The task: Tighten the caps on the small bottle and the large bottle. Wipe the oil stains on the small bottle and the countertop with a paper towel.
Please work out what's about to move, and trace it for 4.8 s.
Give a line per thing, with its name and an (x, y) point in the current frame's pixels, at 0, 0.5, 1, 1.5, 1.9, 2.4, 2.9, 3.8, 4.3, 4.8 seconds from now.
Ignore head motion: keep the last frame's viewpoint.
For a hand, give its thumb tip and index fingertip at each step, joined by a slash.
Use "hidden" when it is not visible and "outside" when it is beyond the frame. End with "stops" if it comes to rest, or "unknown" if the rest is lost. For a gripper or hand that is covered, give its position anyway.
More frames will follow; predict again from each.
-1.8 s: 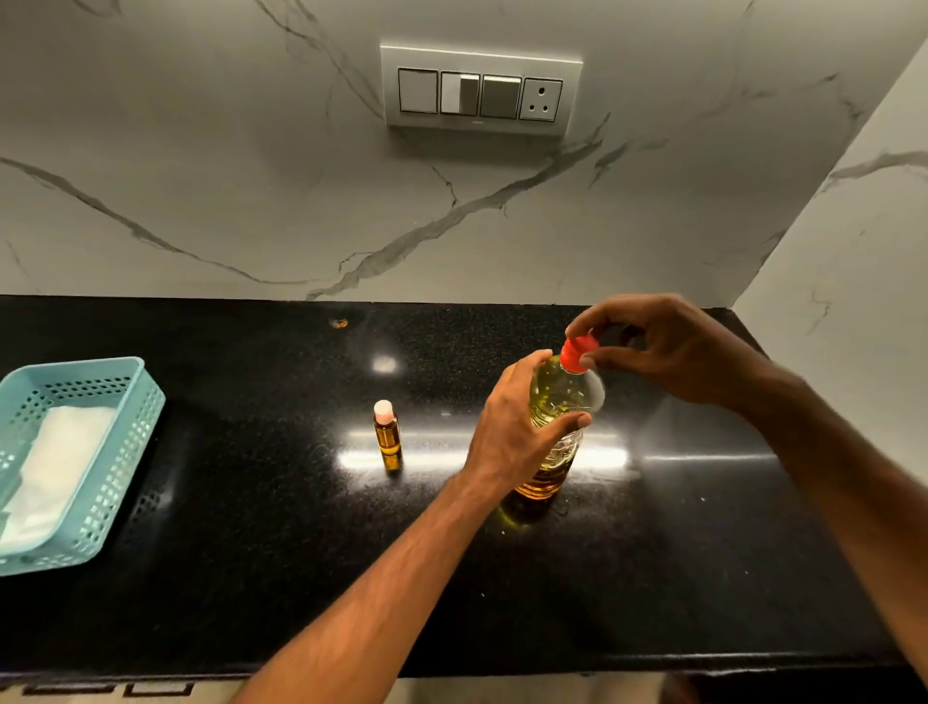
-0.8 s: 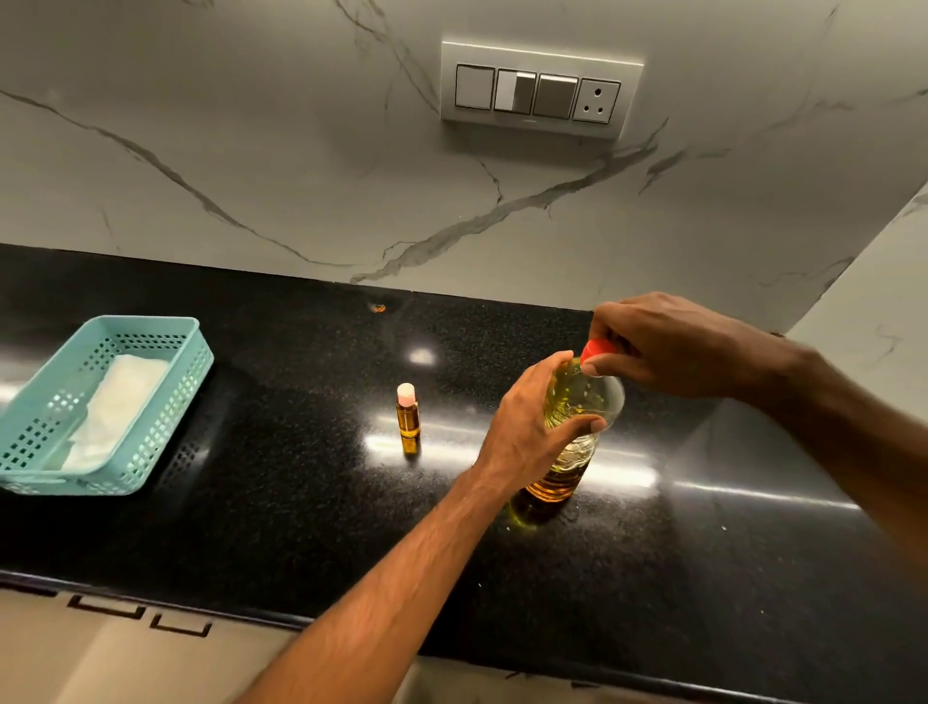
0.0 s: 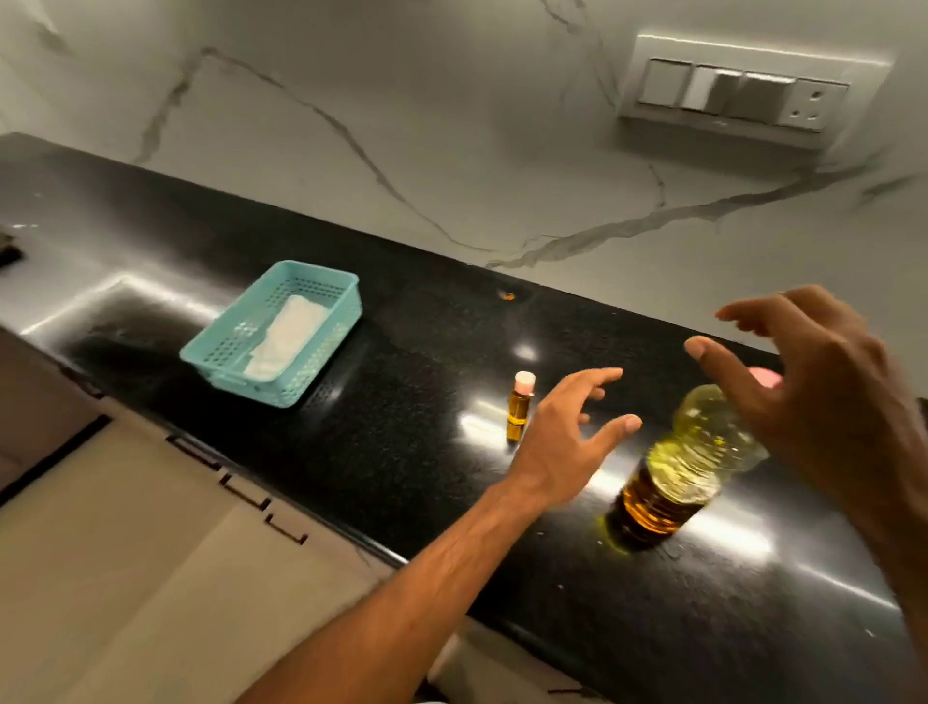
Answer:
small oil bottle with pink cap: (519, 401) (519, 401) (519, 401) (519, 401) (519, 401) (519, 401) (519, 401) (529, 400) (542, 411) (527, 434)
white paper towel: (286, 334) (286, 334) (281, 346) (287, 344) (282, 303) (346, 316) (525, 512) (551, 395) (554, 375) (516, 447)
left hand: (635, 418)/(617, 368) (266, 383)/(268, 385) (230, 361)/(219, 376) (236, 361)/(220, 371) (237, 361)/(222, 371) (236, 358)/(220, 352) (523, 373)/(514, 354) (539, 380)/(528, 376) (540, 402)/(550, 396) (521, 419)/(540, 412)
right hand: (692, 347)/(723, 318) (360, 394)/(362, 400) (256, 309)/(282, 310) (287, 312)/(294, 310) (290, 278)/(291, 278) (349, 300)/(346, 302) (536, 486)/(529, 479) (550, 404)/(533, 392) (559, 394)/(536, 387) (542, 405)/(517, 409)

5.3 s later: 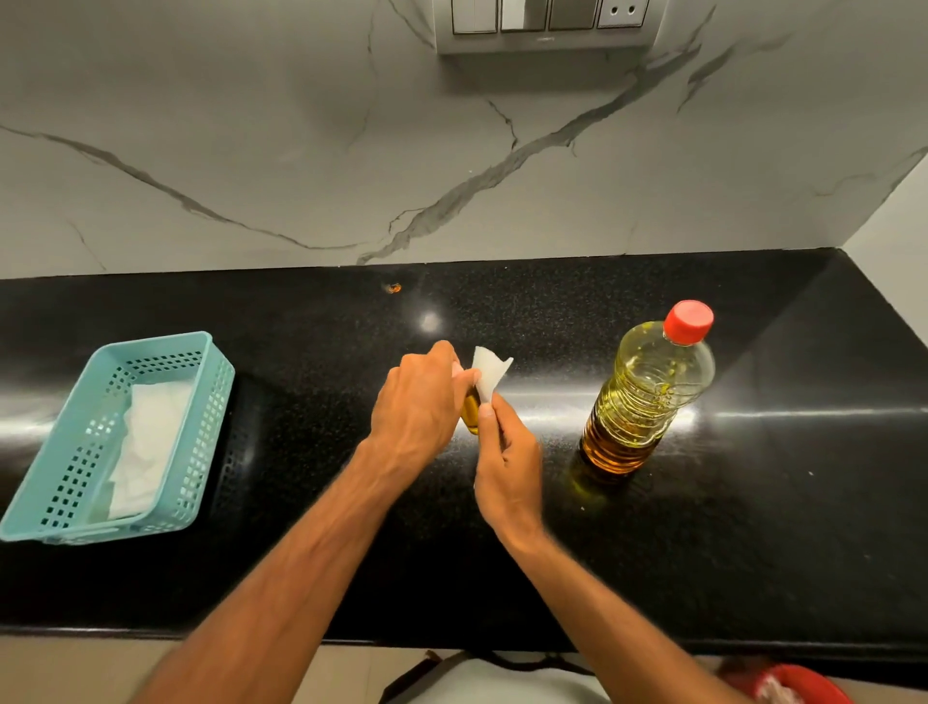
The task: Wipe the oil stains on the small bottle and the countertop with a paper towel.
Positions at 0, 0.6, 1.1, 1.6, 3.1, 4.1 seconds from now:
large oil bottle with red cap: (645, 393) (645, 393) (645, 393) (645, 393) (615, 413) (622, 394)
small oil bottle with pink cap: (468, 404) (452, 377) (449, 421) (463, 419) (534, 427) (534, 427)
white paper towel: (490, 373) (476, 373) (513, 496) (687, 510) (648, 399) (590, 408)
left hand: (475, 364)/(452, 373) (467, 350)/(446, 374) (441, 391)/(436, 394) (467, 405)/(448, 383) (710, 355)/(673, 306) (730, 316)/(735, 271)
right hand: (485, 405)/(464, 394) (464, 421)/(457, 384) (550, 462)/(518, 454) (720, 486)/(693, 457) (684, 331)/(603, 353) (628, 350)/(592, 357)

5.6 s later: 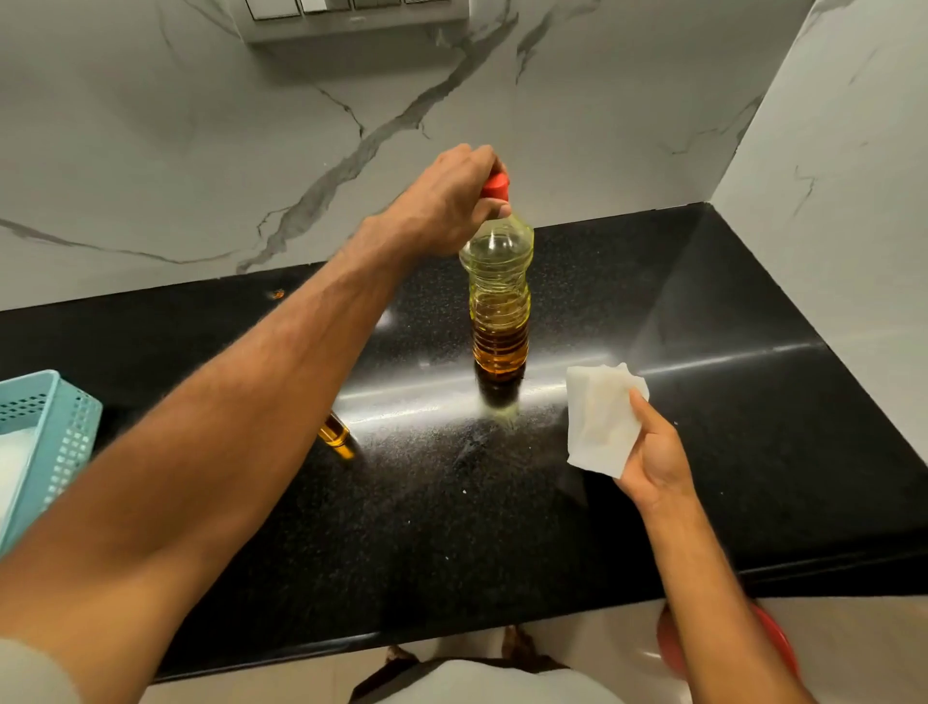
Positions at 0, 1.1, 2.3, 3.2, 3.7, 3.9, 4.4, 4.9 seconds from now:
small oil bottle with pink cap: (332, 427) (318, 429) (346, 348) (408, 357) (389, 342) (372, 315) (378, 346) (390, 358)
white paper towel: (603, 418) (457, 447) (359, 502) (549, 411) (444, 403) (387, 385) (522, 420) (503, 467)
left hand: (506, 202)/(500, 176) (319, 407)/(310, 404) (356, 318)/(347, 318) (409, 329)/(401, 330) (385, 313)/(379, 315) (365, 290)/(361, 285) (369, 316)/(365, 318) (383, 332)/(380, 335)
right hand: (629, 392)/(606, 384) (426, 468)/(423, 434) (332, 549)/(323, 517) (513, 422)/(512, 391) (409, 421)/(408, 391) (352, 410)/(349, 382) (485, 432)/(485, 401) (469, 490)/(464, 450)

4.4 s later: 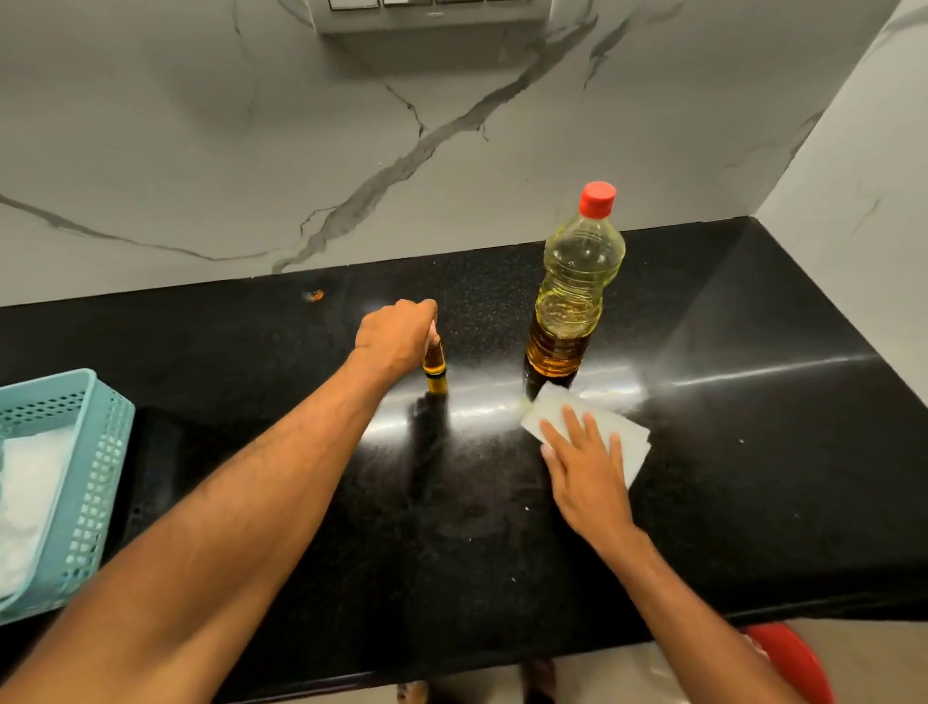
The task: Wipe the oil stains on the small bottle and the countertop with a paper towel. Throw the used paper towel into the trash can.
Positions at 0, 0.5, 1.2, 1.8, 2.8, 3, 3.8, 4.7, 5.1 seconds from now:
small oil bottle with pink cap: (434, 353) (443, 366) stops
white paper towel: (587, 434) (569, 483) (528, 491) (507, 503) outside outside outside outside (774, 703)
left hand: (430, 321)/(424, 323) (444, 338)/(439, 341) (449, 345)/(445, 345) (438, 352)/(412, 330) (840, 674)/(849, 668) outside outside (740, 699)/(750, 702) (733, 687)/(744, 691)
right hand: (550, 446)/(546, 414) (535, 507)/(526, 464) (501, 531)/(485, 490) (540, 502)/(510, 487) outside/(921, 691) outside outside outside outside

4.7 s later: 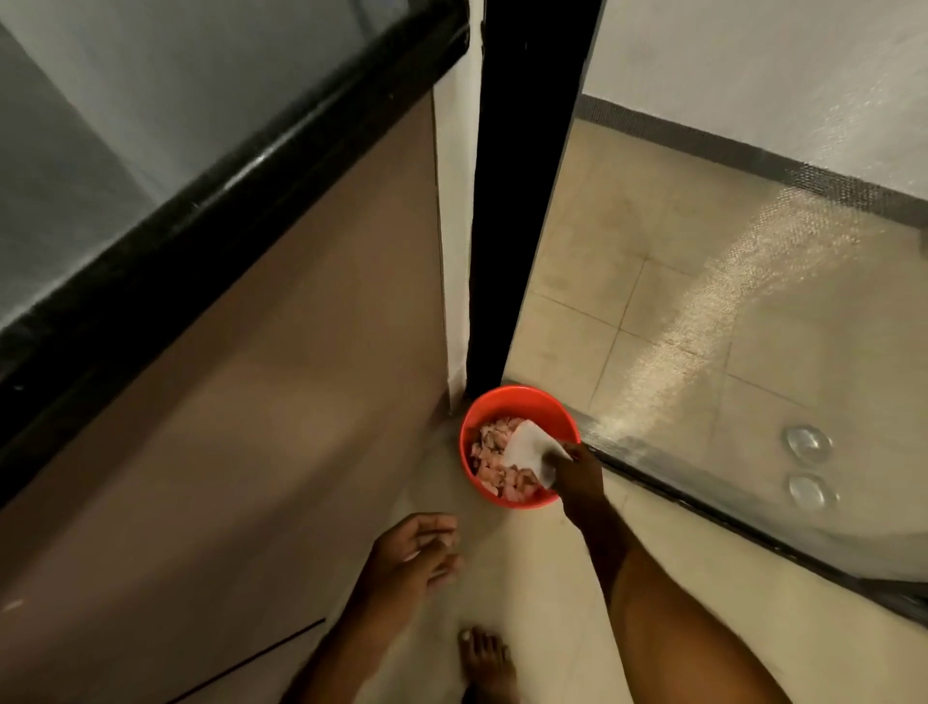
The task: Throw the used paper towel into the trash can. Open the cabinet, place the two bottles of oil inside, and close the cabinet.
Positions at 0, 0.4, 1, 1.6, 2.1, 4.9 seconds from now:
white paper towel: (532, 450) (523, 468) hidden hidden hidden hidden
right hand: (548, 460)/(543, 451) (552, 526)/(550, 519) unknown

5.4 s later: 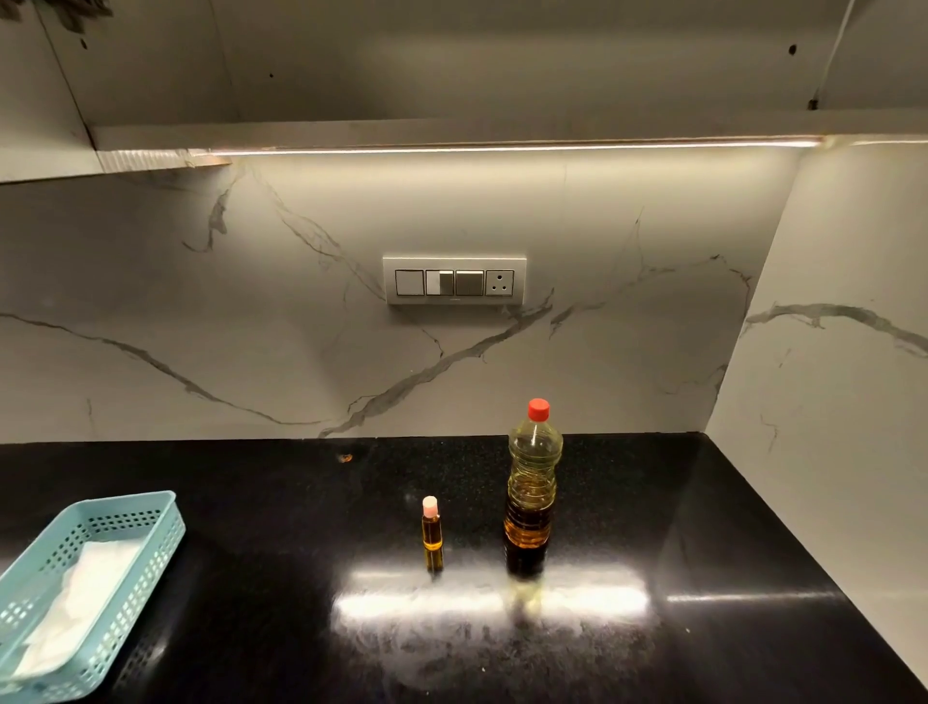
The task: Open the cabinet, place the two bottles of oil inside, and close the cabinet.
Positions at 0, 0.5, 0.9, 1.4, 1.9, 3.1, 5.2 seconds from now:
large oil bottle with red cap: (532, 478) (532, 478) (532, 474) (531, 475) (559, 440) outside outside
small oil bottle with pink cap: (432, 524) (432, 524) (430, 521) (433, 520) (440, 452) outside (490, 85)

